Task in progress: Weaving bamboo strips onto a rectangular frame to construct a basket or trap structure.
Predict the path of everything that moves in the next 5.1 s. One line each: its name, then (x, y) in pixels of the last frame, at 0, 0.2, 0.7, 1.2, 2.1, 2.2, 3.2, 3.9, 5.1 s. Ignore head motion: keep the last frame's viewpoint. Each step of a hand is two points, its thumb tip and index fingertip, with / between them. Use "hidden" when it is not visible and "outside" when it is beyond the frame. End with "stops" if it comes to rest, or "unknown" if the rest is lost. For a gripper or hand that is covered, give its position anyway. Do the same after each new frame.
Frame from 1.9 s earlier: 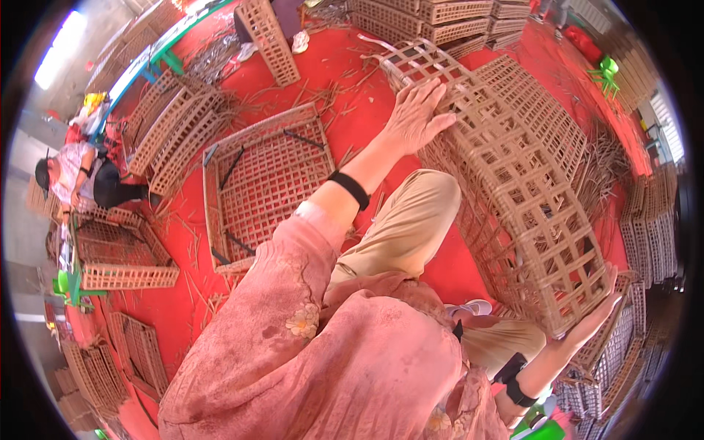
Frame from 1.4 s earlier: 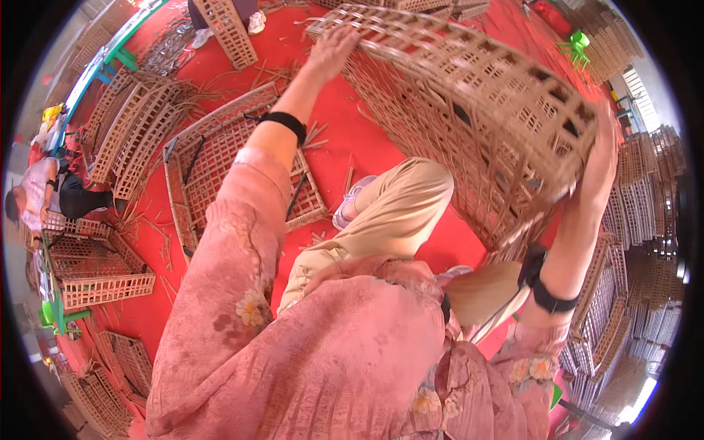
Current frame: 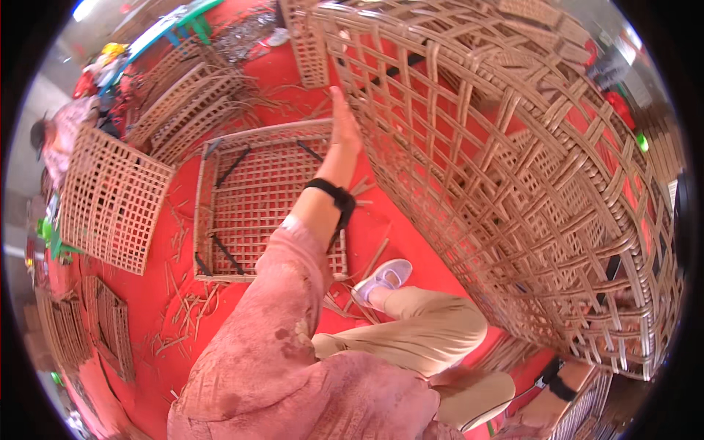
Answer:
woven lattice basket: (495, 187) (353, 200) (263, 138) (298, 153) (328, 209) stops
woven basket with slatted sides: (551, 207) (551, 207) (551, 207) (551, 207) (551, 207) (551, 207) (569, 199) (480, 347) (438, 332)
left hand: (333, 94)/(354, 92) (208, 95)/(227, 78) (131, 108)/(142, 111) (289, 218)/(276, 207) (471, 146)/(461, 139) (477, 141)/(467, 134) (482, 96)/(475, 102) (271, 130)/(271, 140) (370, 320)/(394, 239)
right hand: (574, 314)/(574, 299) (560, 273)/(559, 257) (417, 101)/(414, 95) (542, 270)/(538, 269) (563, 301)/(559, 300) (564, 299)/(559, 298) (590, 289)/(580, 287) (503, 416)/(491, 410) (501, 306)/(493, 298)

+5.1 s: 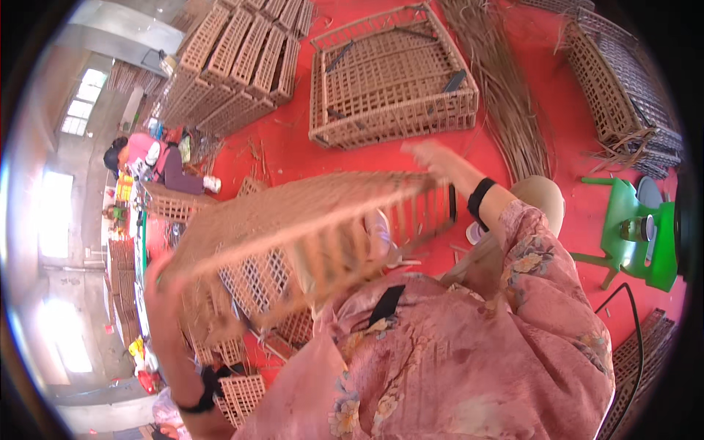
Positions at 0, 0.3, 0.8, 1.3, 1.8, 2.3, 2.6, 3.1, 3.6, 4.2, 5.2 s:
woven basket with slatted sides: (303, 236) (362, 173) (377, 140) (385, 122) hidden hidden hidden hidden hidden hidden hidden
small bunch of bamboo strips: hidden hidden hidden hidden hidden hidden hidden (539, 164) (539, 246) (565, 267) (536, 266)
left hand: (178, 276)/(172, 257) (373, 123)/(353, 95) (217, 125)/(217, 132) (216, 154)/(230, 154) unknown
right hand: (398, 146)/(404, 148) (461, 113)/(453, 94) (494, 110)/(517, 78) (496, 69)/(515, 57) (562, 155)/(562, 159) (542, 163)/(542, 162) (527, 148)/(532, 145) (541, 175)/(536, 177) (538, 267)/(536, 274) (564, 260)/(558, 265) (520, 272)/(519, 277)

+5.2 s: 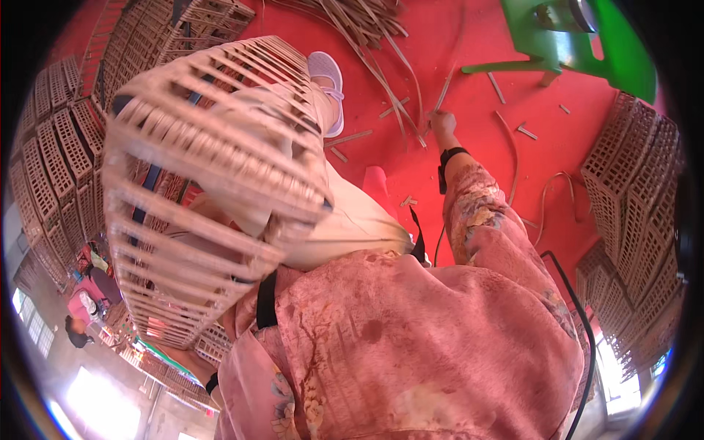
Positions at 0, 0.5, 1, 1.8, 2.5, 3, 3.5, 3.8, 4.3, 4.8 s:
small bunch of bamboo strips: (442, 97) (404, 100) (429, 195) (239, 311) (228, 309) (235, 316) (236, 305) (218, 340) (197, 366) outside
right hand: (426, 113)/(429, 119) (406, 93)/(405, 94) (417, 199)/(412, 176) (252, 315)/(244, 289) (245, 306)/(234, 303) (235, 325)/(232, 310) (227, 325)/(224, 307) (258, 350)/(242, 352) (239, 271)/(214, 261) unknown

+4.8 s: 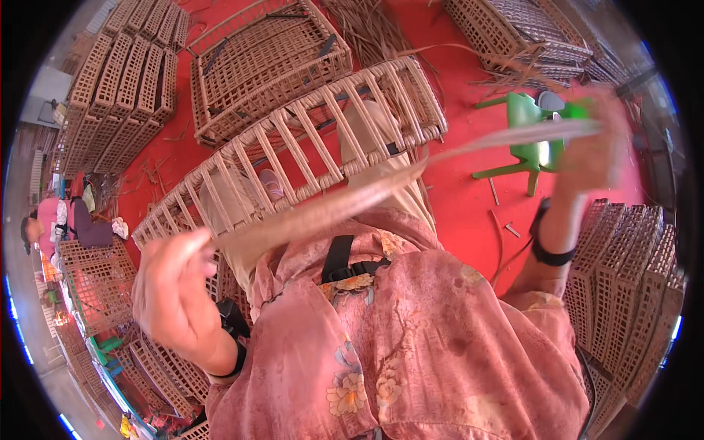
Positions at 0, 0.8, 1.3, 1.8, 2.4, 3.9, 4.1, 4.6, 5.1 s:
woven basket with slatted sides: (288, 152) (288, 152) (288, 152) (288, 152) (288, 152) (288, 152) (288, 152) (304, 184) (304, 189)
small bunch of bamboo strips: (368, 192) (309, 212) (331, 208) (318, 206) (299, 195) (385, 209) (463, 90) (440, 113) (430, 154)
left hand: (199, 245)/(194, 230) (242, 235)/(243, 225) (254, 230)/(257, 221) (206, 206)/(212, 201) (156, 228)/(161, 221) (369, 220)/(372, 211) (177, 216)/(169, 211) (128, 255)/(135, 253) (128, 241)/(137, 241)
right hand: (585, 109)/(590, 89) (363, 197)/(350, 181) (382, 176)/(379, 182) (398, 241)/(391, 228) (403, 170)/(393, 177) (390, 215)/(382, 207) (468, 104)/(457, 108) (442, 121)/(435, 127) (430, 159)/(421, 160)

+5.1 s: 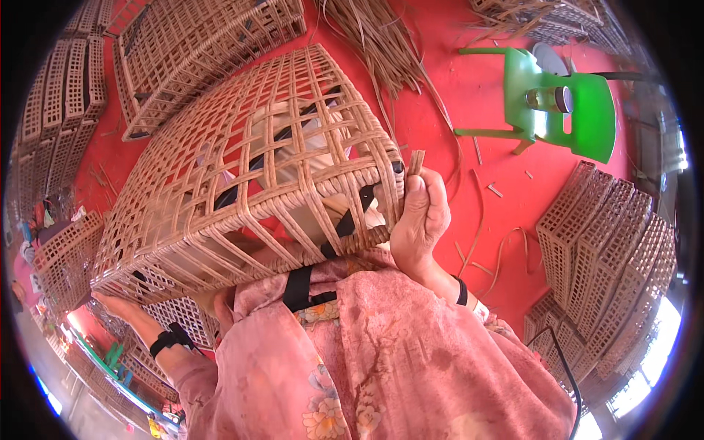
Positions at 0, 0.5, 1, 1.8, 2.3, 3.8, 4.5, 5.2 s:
woven basket with slatted sides: (253, 187) (250, 188) (238, 172) stops
small bunch of bamboo strips: (416, 165) (414, 157) (412, 167) (371, 174) (386, 180) (318, 206) (310, 204) (280, 215)
left hand: (94, 291)/(102, 281) (90, 290)/(97, 291) (304, 228)/(300, 222) (358, 183)/(345, 180) (313, 206)/(321, 196) (255, 240)/(244, 231) (233, 246)/(228, 240) (203, 263)/(192, 260)
right hand: (416, 177)/(402, 172) (412, 171)/(400, 166) (436, 176)/(437, 166) (390, 176)/(403, 168) (439, 172)/(441, 164) (409, 179)/(412, 172) (449, 164)/(445, 158) (451, 156)/(450, 151)

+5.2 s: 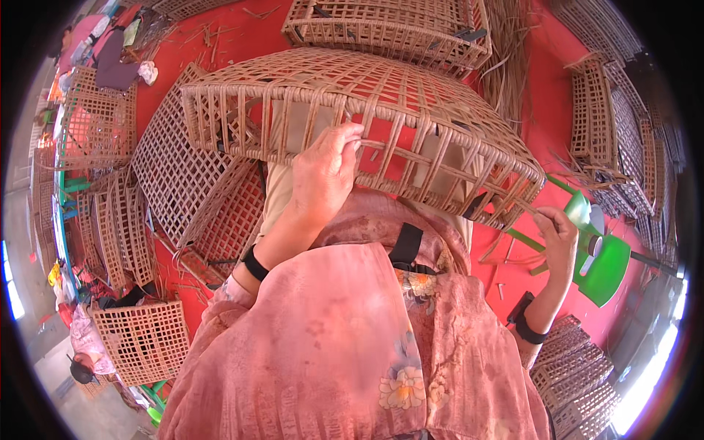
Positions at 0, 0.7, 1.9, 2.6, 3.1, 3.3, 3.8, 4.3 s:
woven basket with slatted sides: (363, 130) (363, 130) (363, 130) (357, 125) (346, 123) stops
small bunch of bamboo strips: (440, 167) (437, 163) (425, 157) (327, 131) (216, 198) (286, 211) (296, 208) (347, 147)
left hand: (355, 146)/(360, 133) (338, 132)/(346, 128) (330, 137)/(331, 124) (269, 135)/(270, 133) (165, 202)/(156, 213) (222, 205)/(213, 212) (239, 207)/(228, 208) (316, 133)/(317, 122)
right hand: (539, 215)/(538, 212) (527, 212)/(528, 209) (523, 202)/(526, 199) (524, 177)/(533, 170) (277, 208)/(271, 190) (342, 215)/(330, 201) (351, 215)/(342, 200) (372, 170)/(376, 170)

